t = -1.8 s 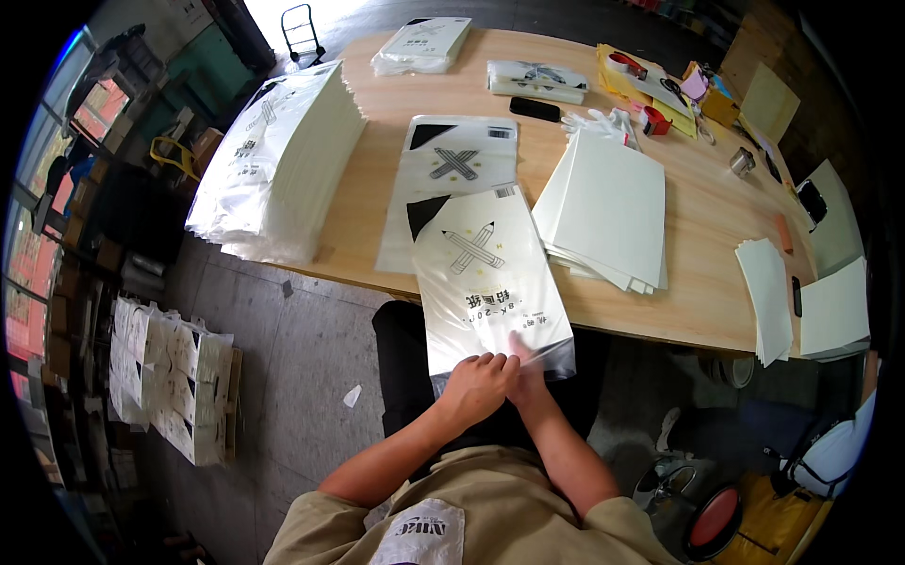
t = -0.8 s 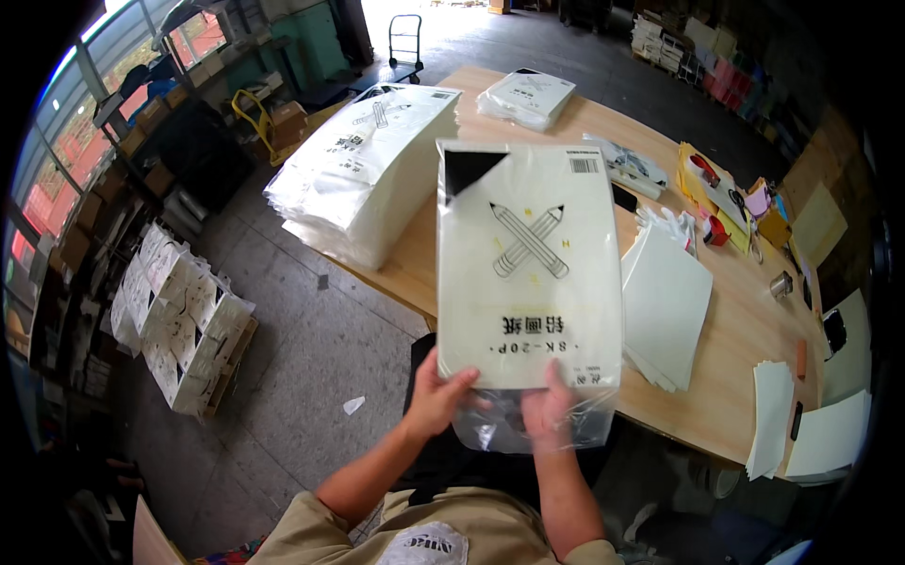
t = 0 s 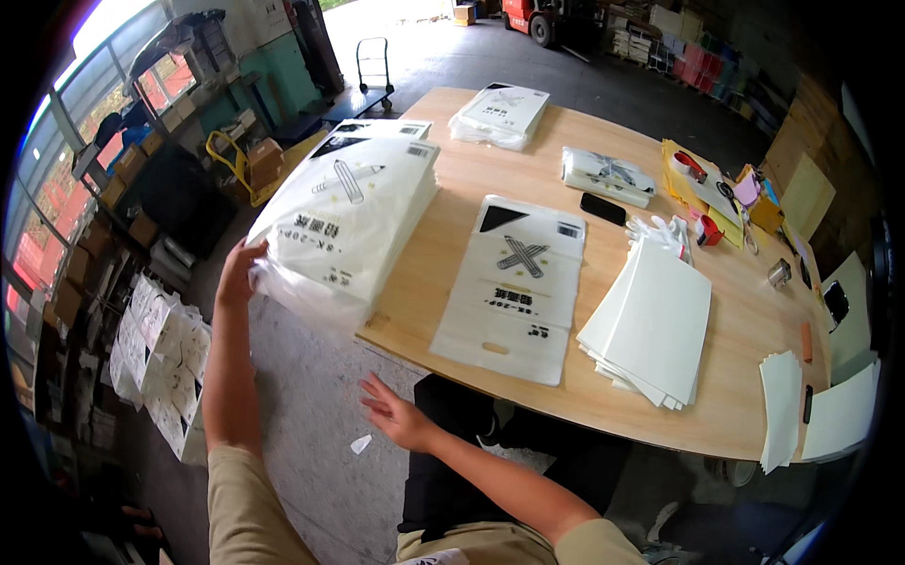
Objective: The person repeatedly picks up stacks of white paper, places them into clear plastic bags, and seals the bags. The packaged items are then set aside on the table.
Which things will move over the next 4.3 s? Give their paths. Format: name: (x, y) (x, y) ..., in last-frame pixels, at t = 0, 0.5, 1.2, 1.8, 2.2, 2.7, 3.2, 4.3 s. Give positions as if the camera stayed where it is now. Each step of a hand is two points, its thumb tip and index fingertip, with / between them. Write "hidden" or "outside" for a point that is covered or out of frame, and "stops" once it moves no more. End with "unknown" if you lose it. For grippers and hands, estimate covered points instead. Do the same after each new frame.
white paper pack in printed plastic bag: (339, 219) (325, 194) (331, 184) stops
clear plastic bag with pencil print: (513, 282) (513, 282) (513, 282) (539, 296) (535, 297) (537, 300) (536, 301) (561, 367)
left hand: (266, 244)/(266, 234) (257, 217)/(256, 209) (513, 382)/(515, 349) (499, 367)/(509, 355) (490, 356)/(498, 352) (501, 363)/(504, 355) (506, 340)/(499, 337) (531, 363)/(528, 363)
right hand: (370, 416)/(371, 372) (560, 460)/(563, 444) (531, 394)/(541, 371) (519, 391)/(522, 364) (543, 381)/(572, 352) (524, 387)/(529, 363) (527, 392)/(542, 373) (575, 437)/(577, 431)

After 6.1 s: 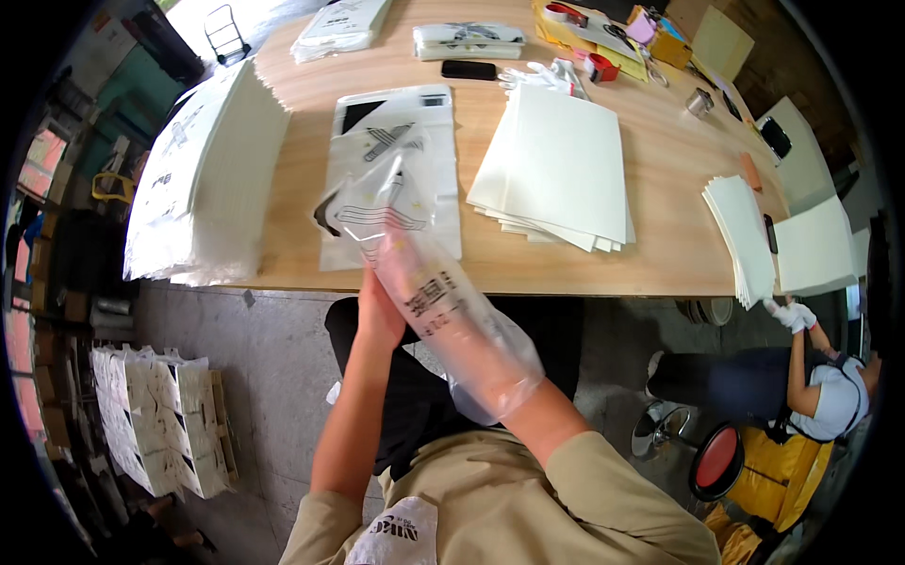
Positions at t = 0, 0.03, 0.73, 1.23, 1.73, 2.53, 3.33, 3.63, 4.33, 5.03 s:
clear plastic bag with pencil print: (417, 275) (415, 275) (369, 222) (370, 223) (370, 223) (370, 223) (370, 223) (370, 223) (370, 223) (385, 210)
bundle of white paper sheets: (568, 161) (568, 161) (568, 161) (572, 167) (583, 174) (597, 252) (653, 276) (588, 296) (600, 322) (487, 335)
left hand: (365, 261)/(397, 249) (364, 252)/(399, 239) (330, 201)/(329, 209) (308, 222)/(307, 227) (470, 315)/(466, 289) (547, 265)/(550, 246) (593, 384)/(611, 317) (573, 380)/(556, 318) (394, 356)/(335, 347) (412, 279)/(407, 268)
right hand: (394, 237)/(391, 219) (394, 242)/(390, 224) (632, 240)/(630, 244) (610, 229)/(617, 238) (631, 231)/(638, 231) (642, 273)/(624, 274) (616, 335)/(625, 307) (586, 366)/(589, 336) (621, 407)/(627, 390) (558, 395)/(561, 368)

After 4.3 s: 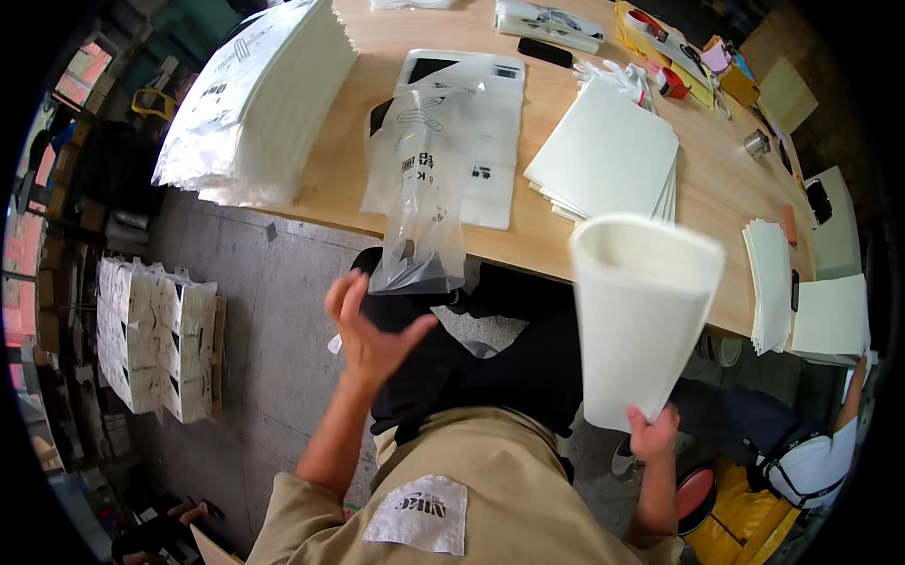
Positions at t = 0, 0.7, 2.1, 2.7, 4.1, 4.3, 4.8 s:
clear plastic bag with pencil print: (420, 177) (443, 163) (449, 194) (462, 224) (443, 248) (446, 252) (432, 259)
bundle of white paper sheets: (639, 318) (521, 303) (454, 197) (462, 219) (443, 238) (443, 240) (425, 249)
left hand: (425, 307)/(369, 284) (467, 231)/(463, 219) (475, 295)/(473, 295) (449, 320)/(447, 312) (375, 338)/(399, 352) (394, 318)/(410, 312) (385, 321)/(379, 298)
right hand: (629, 413)/(638, 397) (572, 386)/(582, 359) (466, 236)/(492, 185) (502, 354)/(492, 335) (538, 334)/(533, 340) (545, 336)/(535, 348) (487, 295)/(479, 287)

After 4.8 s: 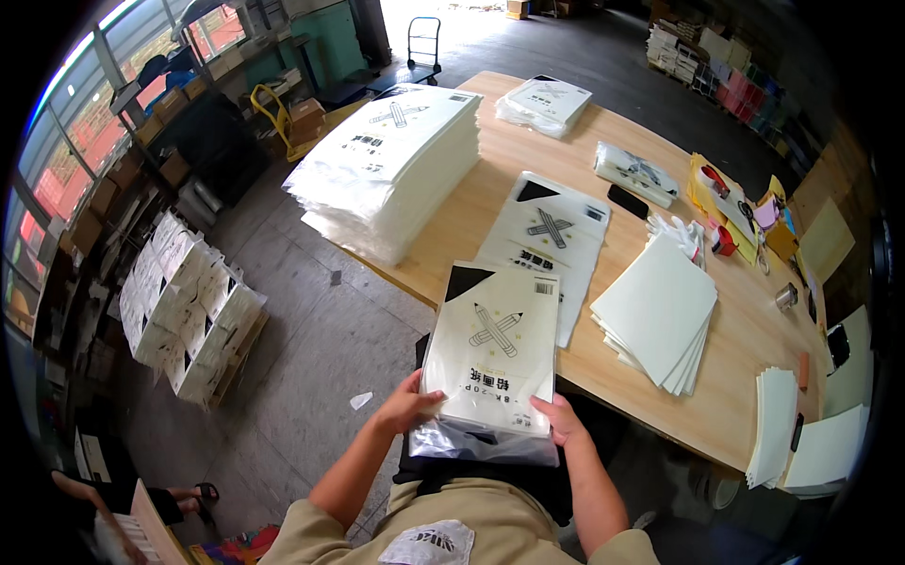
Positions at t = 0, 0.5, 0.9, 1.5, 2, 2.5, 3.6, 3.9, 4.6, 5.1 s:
clear plastic bag with pencil print: (491, 356) (489, 282) (369, 104) (360, 137) (380, 137) stops
bundle of white paper sheets: (491, 346) (488, 275) (374, 100) (361, 133) (380, 135) stops
clear plastic bag with pencil print: (542, 250) (542, 250) (542, 250) (542, 250) (542, 250) (556, 256) (551, 255) (546, 255) (556, 256) (554, 276)
left hand: (443, 393)/(441, 374) (438, 363)/(434, 351) (315, 171)/(313, 157) (305, 154)/(311, 160) (509, 323)/(508, 292) (510, 325)/(515, 312) (506, 315)/(502, 309) (503, 317)/(499, 309) (546, 292)/(540, 288) (558, 335)/(556, 330)
right hand: (532, 397)/(525, 390) (508, 367)/(514, 347) (557, 377)/(559, 355) (598, 433)/(594, 426) (538, 367)/(556, 343) (521, 351)/(534, 325) (517, 348)/(514, 326) (512, 344)/(515, 321) (522, 318)/(531, 304) (575, 325)/(560, 303)

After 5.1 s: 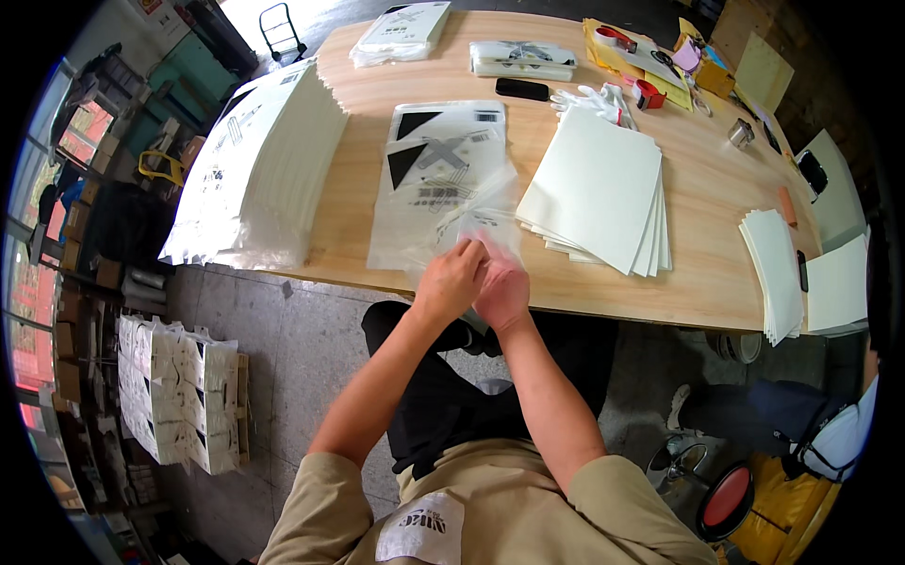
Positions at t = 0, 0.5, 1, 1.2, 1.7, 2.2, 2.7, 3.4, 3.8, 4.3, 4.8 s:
clear plastic bag with pencil print: (450, 205) (456, 250) (478, 279) (493, 267) (471, 261) (426, 223) (428, 214) stops
bundle of white paper sheets: (593, 186) (593, 186) (593, 186) (593, 186) (593, 186) (593, 186) (593, 186) (593, 186) (589, 186) (597, 193) (596, 232)
left hand: (485, 265)/(479, 261) (516, 315)/(511, 313) (550, 375)/(547, 371) (540, 369)/(537, 363) (418, 295)/(403, 283) (393, 260)/(398, 266) (360, 260)/(355, 258) (537, 317)/(545, 307) (521, 208)/(508, 201) (534, 218)/(529, 200) (544, 255)/(534, 244)
right hand: (503, 245)/(478, 227) (481, 255)/(479, 241) (466, 271)/(470, 224) (457, 244)/(462, 193) (447, 262)/(452, 214) (473, 296)/(464, 276) (618, 264)/(611, 272) (619, 266)/(614, 277) (624, 272)/(618, 286) (629, 280)/(624, 286) (630, 290)/(620, 289)

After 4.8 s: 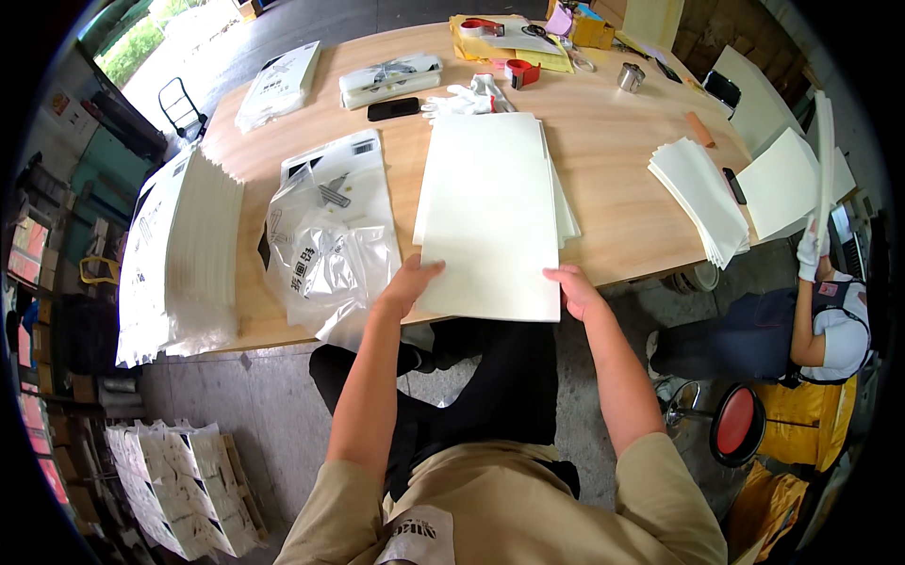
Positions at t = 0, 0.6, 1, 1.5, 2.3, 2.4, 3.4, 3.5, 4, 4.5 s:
clear plastic bag with pencil print: (325, 254) (325, 254) (325, 254) (325, 254) (317, 274) (316, 273) (416, 249) (414, 247) (405, 240) (415, 260)
bundle of white paper sheets: (489, 226) (525, 264) (536, 270) (484, 308) (446, 339) (444, 336) (423, 278) (419, 277) (401, 288) (414, 274)
left hand: (443, 264)/(434, 256) (473, 326)/(468, 277) (522, 396)/(518, 341) (496, 381)/(466, 324) (349, 280)/(348, 277) (350, 280)/(349, 277) (495, 377)/(504, 345) (467, 380)/(449, 343) (354, 355)/(356, 333) (369, 383)/(371, 370)
right hand: (543, 269)/(534, 271) (549, 302)/(546, 284) (519, 338)/(537, 304) (508, 387)/(508, 354) (518, 388)/(516, 362) (517, 387)/(515, 360) (441, 314)/(452, 288) (433, 310)/(439, 286) (414, 301)/(422, 280) (413, 288)/(445, 276)

